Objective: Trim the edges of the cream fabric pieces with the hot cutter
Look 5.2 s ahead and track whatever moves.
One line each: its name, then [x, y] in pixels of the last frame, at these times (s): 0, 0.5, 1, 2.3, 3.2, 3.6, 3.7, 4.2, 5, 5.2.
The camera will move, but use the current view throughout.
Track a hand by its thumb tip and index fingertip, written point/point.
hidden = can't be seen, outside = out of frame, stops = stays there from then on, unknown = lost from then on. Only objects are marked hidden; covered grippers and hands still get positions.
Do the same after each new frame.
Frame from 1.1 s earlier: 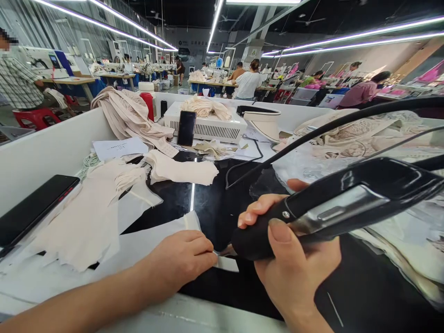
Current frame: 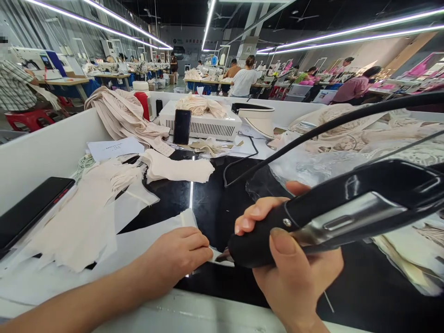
black hot cutter: [336, 215] [355, 225] [356, 223] [341, 210] [325, 207] [321, 203] [318, 201] [324, 200] [316, 200] [317, 200]
cream fabric piece: [142, 243] [143, 243] [148, 239] [192, 267] [190, 269] [189, 270] stops
left hand: [202, 254]/[210, 262] [202, 254]/[210, 263] [201, 254]/[212, 261] [219, 272]/[233, 233] [210, 268]/[221, 246] [210, 270]/[217, 246] [210, 269]/[217, 246] [210, 269]/[218, 247] [207, 269]/[217, 246] [211, 271]/[219, 246]
right hand: [271, 219]/[291, 187] [287, 219]/[311, 189] [281, 220]/[301, 192] [283, 207]/[304, 201] [271, 204]/[291, 199] [271, 201]/[288, 198] [271, 202]/[285, 196] [270, 200]/[284, 196] [265, 202]/[281, 199] [263, 201]/[280, 197]

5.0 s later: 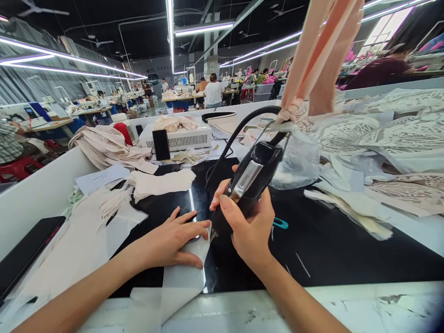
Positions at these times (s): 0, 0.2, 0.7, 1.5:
black hot cutter: [248, 182] [248, 182] [246, 180] [249, 192]
right hand: [217, 193]/[228, 188] [215, 193]/[227, 186] [213, 191]/[224, 184] [212, 203]/[223, 191]

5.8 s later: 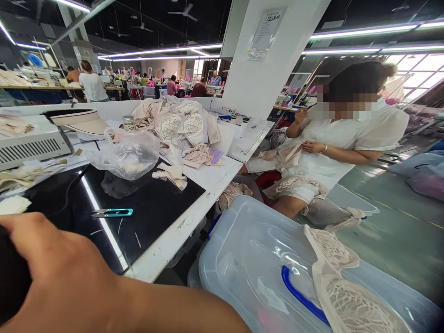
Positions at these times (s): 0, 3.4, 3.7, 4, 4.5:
black hot cutter: hidden [0, 228] [6, 218] [23, 215] [30, 218]
cream fabric piece: hidden hidden [59, 303] [49, 299] [49, 303]

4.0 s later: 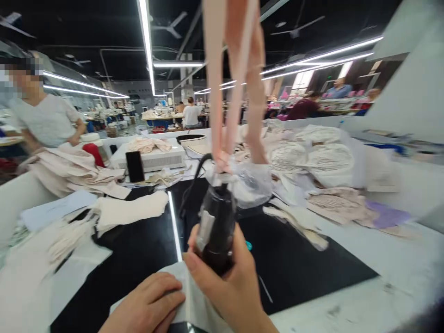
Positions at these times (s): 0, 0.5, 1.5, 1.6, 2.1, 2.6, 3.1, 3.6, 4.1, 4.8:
black hot cutter: [215, 229] [222, 236] [235, 256] [234, 256] [241, 242] [247, 239] [256, 249] [266, 251] [248, 226] [214, 200]
cream fabric piece: [189, 301] [189, 305] [174, 310] [173, 310] [181, 304] [170, 310] [174, 308] [175, 311] [177, 313] [174, 316]
left hand: [179, 311]/[186, 300] [176, 305]/[187, 295] [178, 270]/[193, 280] [177, 273]/[194, 277] [170, 274]/[191, 269] [175, 264]/[189, 259] [179, 271]/[191, 269] [176, 276]/[189, 271] stops
right hand: [183, 250]/[200, 240] [189, 249]/[203, 243] [193, 292]/[217, 273] [196, 289]/[217, 273] [197, 270]/[218, 256] [207, 251]/[222, 237] [212, 262]/[223, 247] [219, 266]/[231, 234] [208, 232]/[224, 212] [184, 208]/[201, 194]

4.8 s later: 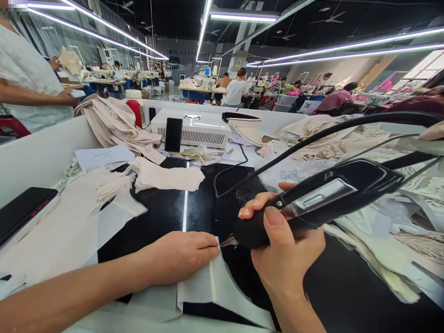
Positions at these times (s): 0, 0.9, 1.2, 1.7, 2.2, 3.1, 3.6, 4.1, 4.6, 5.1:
black hot cutter: [316, 203] [335, 215] [337, 219] [353, 222] [340, 232] [344, 240] [350, 262] [346, 240] [351, 244] [361, 252]
cream fabric piece: [198, 285] [199, 289] [198, 288] [197, 286] [197, 286] [200, 272] [203, 266] [211, 282] [214, 285] [206, 273]
left hand: [203, 255]/[217, 256] [203, 257]/[217, 260] [201, 256]/[216, 259] [202, 256]/[216, 260] [205, 258]/[217, 260] [196, 253]/[212, 256] [200, 258]/[209, 257] [209, 279]/[218, 276] [211, 280]/[221, 278] [202, 266]/[213, 266]
right hand: [260, 199]/[279, 187] [267, 207]/[287, 194] [269, 211]/[288, 197] [273, 211]/[294, 199] [274, 222]/[289, 204] [273, 232]/[286, 211] [280, 254]/[297, 229] [276, 228]/[290, 209] [281, 228]/[296, 213] [293, 237]/[306, 217]

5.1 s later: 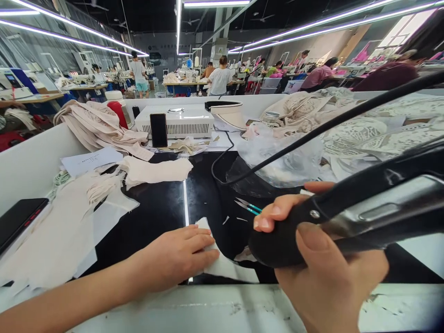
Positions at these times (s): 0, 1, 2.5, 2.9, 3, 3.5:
black hot cutter: [361, 211] [359, 214] [252, 133] stops
cream fabric piece: [212, 264] [182, 243] [221, 233] [173, 221] [165, 214] [164, 170]
left hand: [206, 257]/[217, 255] [215, 272]/[229, 268] [219, 233]/[213, 232] [176, 174]/[183, 166] [157, 165]/[166, 159] [148, 147]/[146, 148]

